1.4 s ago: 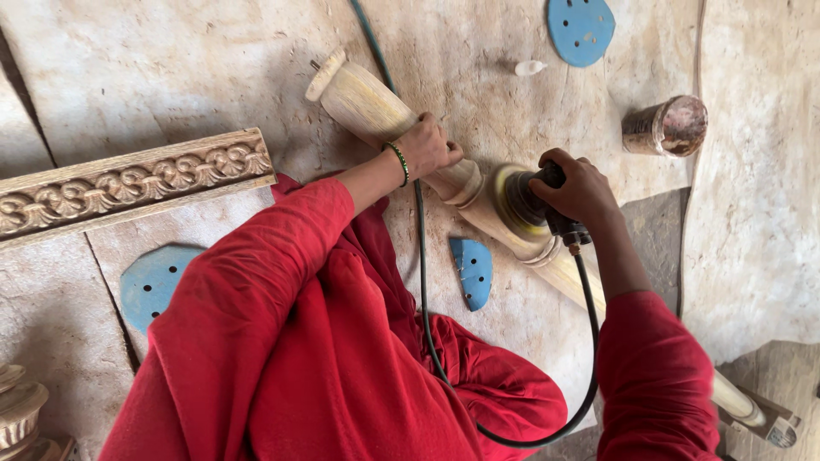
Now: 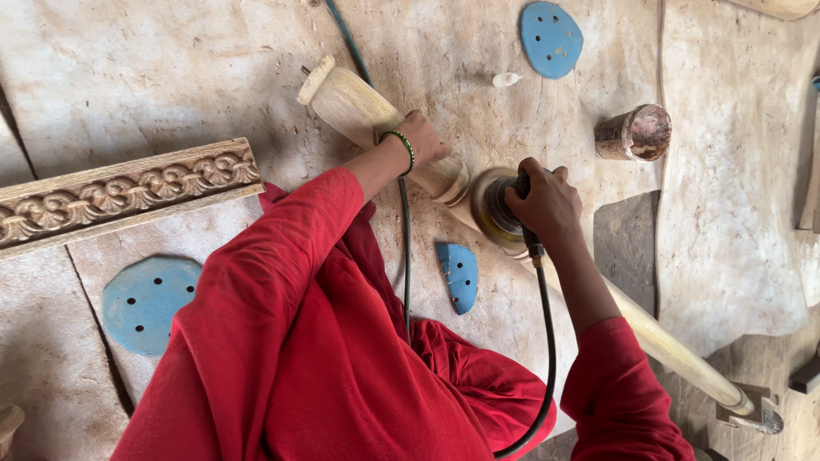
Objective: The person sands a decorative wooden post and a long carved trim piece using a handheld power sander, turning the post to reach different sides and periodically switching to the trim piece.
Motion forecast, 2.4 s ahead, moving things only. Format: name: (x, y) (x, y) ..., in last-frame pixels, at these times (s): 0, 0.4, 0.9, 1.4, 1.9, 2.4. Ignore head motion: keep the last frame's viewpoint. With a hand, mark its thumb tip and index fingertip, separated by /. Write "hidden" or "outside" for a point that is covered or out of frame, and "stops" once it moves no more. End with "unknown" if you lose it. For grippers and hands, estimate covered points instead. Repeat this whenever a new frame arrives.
long turned wooden post: (536, 259) (537, 253) (539, 239) (531, 275) (525, 271) (526, 262)
black handheld power sander with yellow disc: (510, 207) (499, 215) (506, 216) (500, 216) (511, 218) (498, 222)
left hand: (419, 155)/(429, 150) (420, 154)/(434, 151) (414, 157)/(445, 141) (415, 171)/(430, 159) (420, 172)/(430, 161) (408, 173)/(430, 151)
right hand: (506, 194)/(521, 172) (498, 211)/(511, 189) (496, 218)/(511, 195) (502, 208)/(516, 187) (507, 198)/(522, 184) (497, 219)/(513, 199)

